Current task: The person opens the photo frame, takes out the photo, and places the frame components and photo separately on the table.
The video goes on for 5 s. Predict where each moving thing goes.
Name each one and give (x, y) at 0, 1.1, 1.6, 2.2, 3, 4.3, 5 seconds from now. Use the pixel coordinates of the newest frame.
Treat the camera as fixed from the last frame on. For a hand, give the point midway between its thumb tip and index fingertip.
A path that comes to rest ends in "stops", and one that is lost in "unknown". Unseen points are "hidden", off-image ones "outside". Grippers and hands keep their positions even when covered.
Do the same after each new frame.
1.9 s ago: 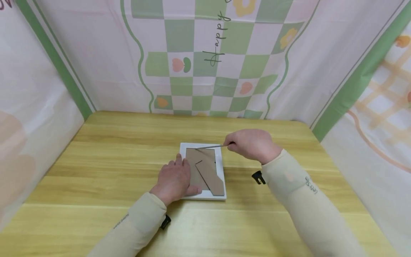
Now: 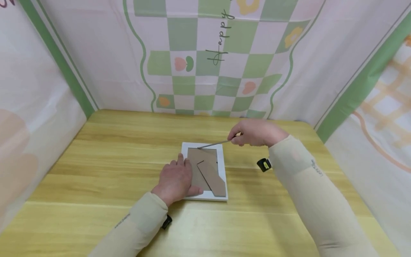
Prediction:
black-handled screwdriver: (227, 141) (227, 143) (223, 133) (222, 130) (226, 136) (234, 146) (232, 148)
right hand: (239, 142) (242, 143) (237, 135) (238, 128) (243, 138) (251, 153) (248, 155)

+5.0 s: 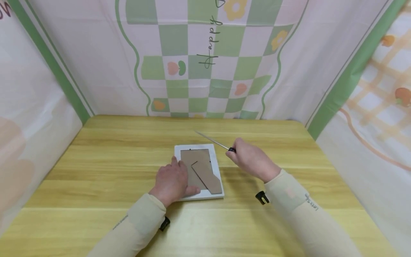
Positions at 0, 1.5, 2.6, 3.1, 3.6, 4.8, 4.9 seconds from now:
left hand: (198, 178) (195, 188) (189, 169) (190, 172) (189, 182) (191, 190) (192, 190)

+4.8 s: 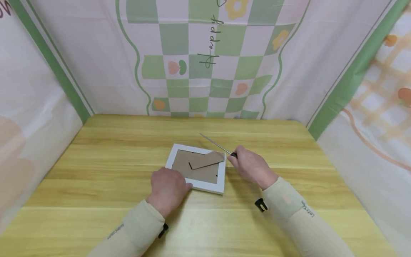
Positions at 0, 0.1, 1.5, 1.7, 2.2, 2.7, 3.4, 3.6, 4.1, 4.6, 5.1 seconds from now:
black-handled screwdriver: (227, 152) (227, 152) (226, 154) (226, 157) (224, 166) (222, 169) (218, 172) (219, 172) (222, 164) (222, 154) (222, 149)
left hand: (191, 190) (192, 190) (193, 173) stops
right hand: (242, 158) (242, 158) (240, 159) (240, 161) (237, 170) (234, 172) (231, 174) (231, 172) (233, 166) (232, 157) (233, 149)

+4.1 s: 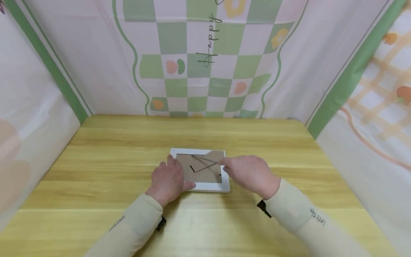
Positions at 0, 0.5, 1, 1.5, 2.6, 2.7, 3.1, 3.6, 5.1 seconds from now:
black-handled screwdriver: (221, 164) (221, 155) (221, 149) (224, 152) (220, 164) (220, 163) (222, 158) (221, 151) (223, 156)
right hand: (232, 166) (231, 158) (232, 149) (234, 154) (236, 168) (235, 166) (232, 161) (232, 153) (234, 158)

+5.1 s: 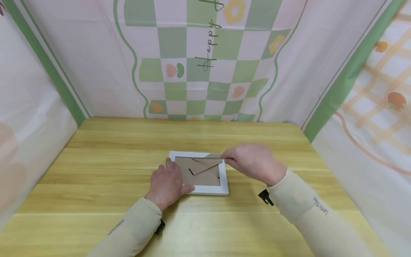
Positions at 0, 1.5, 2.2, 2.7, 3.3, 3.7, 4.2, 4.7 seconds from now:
black-handled screwdriver: (222, 158) (218, 148) (219, 149) (229, 149) (233, 149) (233, 151) stops
left hand: (192, 177) (192, 178) (193, 179) (194, 180) (195, 184) (194, 189) (202, 177) (200, 178)
right hand: (233, 160) (229, 148) (230, 150) (243, 153) (245, 153) (246, 155) stops

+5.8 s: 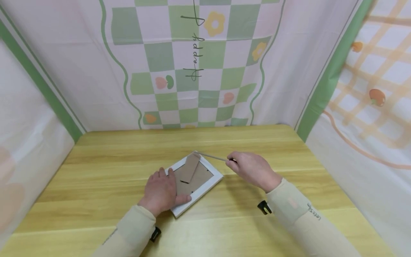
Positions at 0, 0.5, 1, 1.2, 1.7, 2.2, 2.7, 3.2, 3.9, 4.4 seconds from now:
black-handled screwdriver: (224, 160) (225, 160) (226, 160) (227, 160) (228, 160) (226, 162) (226, 164) (224, 166) (222, 172) (219, 172)
right hand: (236, 163) (237, 163) (237, 162) (238, 163) (239, 163) (238, 165) (237, 167) (235, 169) (231, 174) (229, 176)

